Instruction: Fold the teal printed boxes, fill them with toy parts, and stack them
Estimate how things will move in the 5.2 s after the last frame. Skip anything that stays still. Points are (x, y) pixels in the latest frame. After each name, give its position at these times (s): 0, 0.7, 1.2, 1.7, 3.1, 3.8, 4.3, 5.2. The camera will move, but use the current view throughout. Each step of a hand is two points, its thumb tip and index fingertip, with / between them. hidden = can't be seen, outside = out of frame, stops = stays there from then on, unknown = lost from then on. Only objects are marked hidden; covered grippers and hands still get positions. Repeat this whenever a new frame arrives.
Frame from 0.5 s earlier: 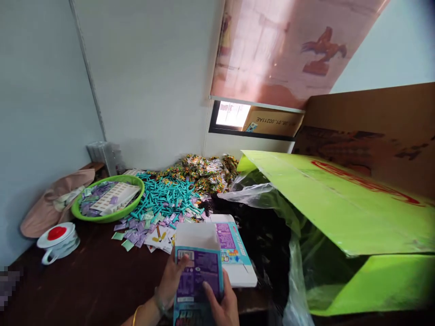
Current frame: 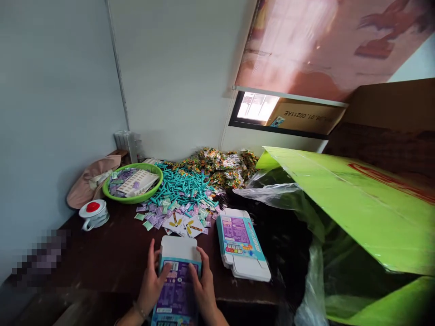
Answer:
teal printed box: (177, 285) (181, 296) (188, 282) (184, 287) (163, 262) (145, 251) (146, 251) (132, 241)
white sticker card with yellow stripes: (194, 228) (194, 228) (194, 228) (194, 228) (194, 228) (198, 266) (152, 261) hidden
left hand: (170, 259)/(163, 242) (177, 265)/(182, 265) (181, 268)/(185, 263) (172, 277)/(168, 269) (135, 243)/(138, 241) (153, 287)/(162, 273) (143, 244)/(149, 242) (128, 241)/(133, 240)
right hand: (192, 263)/(194, 248) (192, 267)/(189, 266) (190, 272)/(186, 274) (196, 276)/(189, 274) (172, 279)/(174, 251) (197, 287)/(196, 268) (159, 270)/(151, 264) (200, 225)/(199, 216)

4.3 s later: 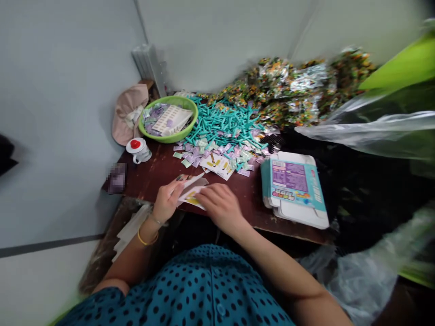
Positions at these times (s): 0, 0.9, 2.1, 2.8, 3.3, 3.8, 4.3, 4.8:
teal printed box: (187, 186) (173, 176) (168, 173) stops
clear bag of colorful toy parts: hidden hidden hidden hidden hidden (206, 186) (204, 188) (213, 193)
teal T-shaped plastic tool: hidden hidden hidden hidden hidden hidden (210, 179) (219, 184)
black plastic toy piece: hidden hidden hidden (221, 183) (214, 189) hidden hidden hidden
left hand: (183, 182)/(189, 180) (169, 177)/(173, 176) (205, 202)/(209, 193) (221, 178)/(223, 175) (216, 181)/(218, 183) (210, 184)/(213, 184) (208, 186)/(210, 186) (220, 188)/(217, 186)
right hand: (201, 205)/(193, 198) (243, 167)/(243, 158) (238, 160)/(235, 153) (258, 141)/(259, 135) (326, 100)/(328, 97) (220, 163)/(216, 160) (220, 175)/(217, 168) (223, 194)/(228, 184)

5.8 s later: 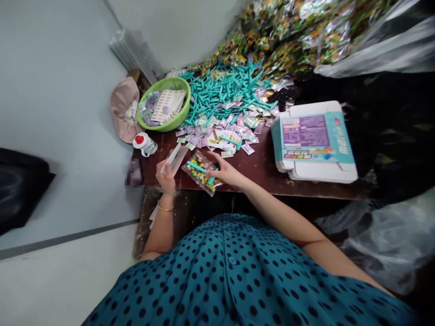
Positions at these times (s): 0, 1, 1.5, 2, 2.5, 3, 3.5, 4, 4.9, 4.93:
teal printed box: (175, 160) (195, 160) (216, 161) (215, 164) (212, 163) (212, 164) (178, 168) (171, 165) stops
teal printed box: (315, 141) (315, 141) (315, 141) (315, 141) (315, 141) (315, 141) (313, 140) (263, 140) (222, 195) (222, 195)
teal T-shaped plastic tool: (196, 168) (212, 158) (212, 165) hidden hidden hidden hidden hidden hidden hidden
left hand: (169, 165)/(172, 161) (184, 161)/(191, 163) (194, 153)/(205, 153) (208, 157)/(208, 152) (194, 156)/(202, 146) (201, 168)/(204, 160) (183, 146)/(178, 141) (238, 146)/(241, 145) (209, 178)/(206, 167) (208, 178)/(206, 168)
right hand: (210, 174)/(211, 155) (205, 172)/(203, 174) (227, 152)/(225, 149) (223, 153)/(213, 151) (215, 155)/(207, 151) (220, 162)/(213, 149) (280, 152)/(290, 144) (255, 163)/(254, 151) (234, 180)/(236, 165) (233, 181)/(236, 166)

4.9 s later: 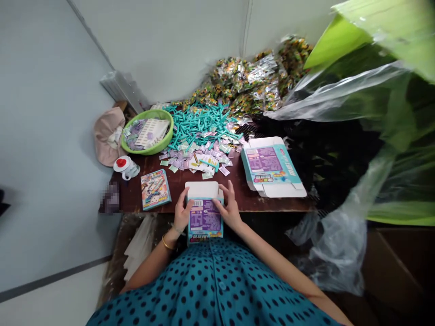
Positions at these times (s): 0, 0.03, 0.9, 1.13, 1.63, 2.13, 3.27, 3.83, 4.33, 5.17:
teal printed box: (205, 214) (204, 214) (208, 218) (208, 217) (198, 176) (196, 200) (164, 198) (165, 194) (166, 195) (173, 193)
white sticker card with yellow stripes: hidden hidden hidden hidden hidden hidden (199, 158) (199, 158) (198, 161) (182, 174)
left hand: (192, 198)/(189, 187) (192, 198)/(189, 188) (194, 194)/(199, 189) (198, 202)/(197, 203) (171, 181)/(171, 176) (215, 220)/(206, 194) (147, 200)/(152, 203) (151, 195)/(153, 191) (154, 196)/(158, 195) (160, 185)/(167, 193)
right hand: (214, 198)/(216, 184) (214, 199)/(216, 185) (206, 194)/(202, 193) (210, 204)/(203, 198) (195, 191)/(195, 169) (228, 205)/(230, 191) (200, 165)/(199, 166) (200, 163)/(198, 163) (198, 163)/(197, 165) (181, 164)/(184, 167)

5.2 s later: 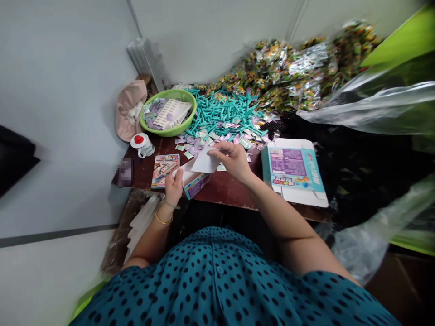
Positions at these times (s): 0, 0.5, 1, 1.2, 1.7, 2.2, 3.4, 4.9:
teal printed box: (193, 178) (181, 165) (195, 171) (203, 173) (197, 168) (198, 169) (193, 172) (193, 172)
white sticker card with yellow stripes: (205, 161) (211, 198) (232, 215) (234, 200) (206, 177) hidden hidden hidden
teal T-shaped plastic tool: (243, 158) (243, 158) (243, 158) (243, 158) (243, 158) hidden (218, 156) hidden
left hand: (181, 169)/(184, 177) (169, 163)/(174, 172) unknown
right hand: (208, 150)/(208, 154) (203, 170)/(199, 163) (229, 229)/(221, 221) (238, 206)/(233, 199) (206, 179)/(202, 179) (230, 159)/(226, 157) (280, 101)/(277, 98) (224, 190)/(223, 180)

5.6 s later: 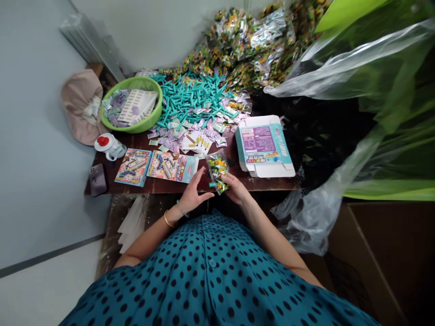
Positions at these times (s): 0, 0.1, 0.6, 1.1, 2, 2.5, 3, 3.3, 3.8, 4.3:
teal printed box: (173, 167) (172, 166) (161, 162) (167, 165) (173, 166) (175, 165) (176, 165) (178, 166) (183, 169) (168, 164)
clear bag of colorful toy parts: (218, 172) (225, 168) (214, 177) (208, 182) (198, 179) (199, 180) (198, 181) (203, 178) (208, 181) (193, 171)
teal T-shaped plastic tool: (213, 185) (219, 180) (215, 189) (213, 194) (209, 192) (218, 193) (215, 193) (217, 187) (218, 186) (217, 177)
left hand: (212, 190)/(206, 169) (201, 185)/(196, 166) (153, 169)/(157, 161) (163, 172)/(168, 163) (166, 175)/(171, 166) unknown
right hand: (221, 177)/(217, 173) (225, 174)/(223, 171) (218, 184)/(215, 178) (213, 188)/(209, 182) (200, 181)/(197, 178) (201, 183)/(198, 180) (200, 183)/(197, 181) (204, 177)/(202, 176) (200, 180)/(200, 178) (192, 170)/(194, 170)

